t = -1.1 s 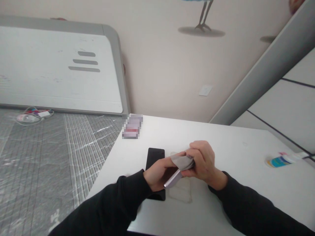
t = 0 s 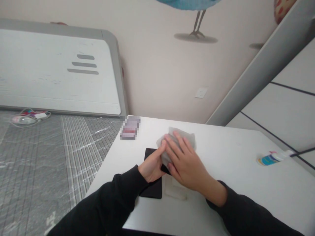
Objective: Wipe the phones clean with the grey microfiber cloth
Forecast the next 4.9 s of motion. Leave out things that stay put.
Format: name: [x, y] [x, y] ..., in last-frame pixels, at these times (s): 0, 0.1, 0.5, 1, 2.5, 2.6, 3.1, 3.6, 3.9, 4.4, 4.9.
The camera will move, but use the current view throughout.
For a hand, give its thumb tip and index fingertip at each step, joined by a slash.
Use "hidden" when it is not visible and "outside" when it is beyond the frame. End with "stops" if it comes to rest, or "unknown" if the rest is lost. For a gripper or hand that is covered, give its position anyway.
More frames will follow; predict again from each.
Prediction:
lavender smartphone: [173, 157] [178, 152] [176, 149] [177, 159] [168, 171] [169, 169] [168, 164] [169, 161] [172, 162] hidden hidden
grey microfiber cloth: [176, 144] [174, 148] [173, 154] [181, 142] [170, 150] [170, 150] [168, 149] [172, 151] [172, 152] [176, 162] [197, 157]
left hand: [166, 140]/[176, 139] [165, 141]/[176, 140] [162, 139]/[174, 141] [164, 139]/[184, 144] [159, 138]/[173, 141] [157, 137]/[174, 141] [165, 144]/[172, 143] [162, 144]/[171, 143] [168, 151]/[173, 148] [170, 146]/[187, 144] [197, 155]/[217, 151]
right hand: [170, 161]/[163, 141] [167, 165]/[159, 147] [162, 167]/[157, 147] [166, 159]/[166, 142] [164, 178]/[156, 155] [167, 169]/[158, 154] [185, 150]/[180, 146] [190, 146]/[190, 150] [183, 159]/[179, 146] [170, 179]/[167, 148] [194, 164]/[209, 140]

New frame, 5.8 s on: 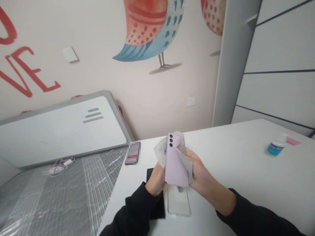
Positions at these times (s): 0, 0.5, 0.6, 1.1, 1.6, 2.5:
lavender smartphone: [176, 162] [155, 157] [153, 157] [155, 160] [152, 158] [159, 159]
grey microfiber cloth: [176, 152] [167, 156] [165, 157] [166, 147] [161, 152] [151, 148]
left hand: [174, 157]/[174, 151] [151, 149]/[161, 144] [150, 149]/[160, 145] [150, 153]/[156, 148] [146, 151]/[150, 147] [154, 153]/[161, 150]
right hand: [175, 148]/[171, 147] [157, 146]/[162, 141] [157, 146]/[161, 140] [165, 142]/[163, 140] [162, 147]/[159, 137] [162, 144]/[162, 136]

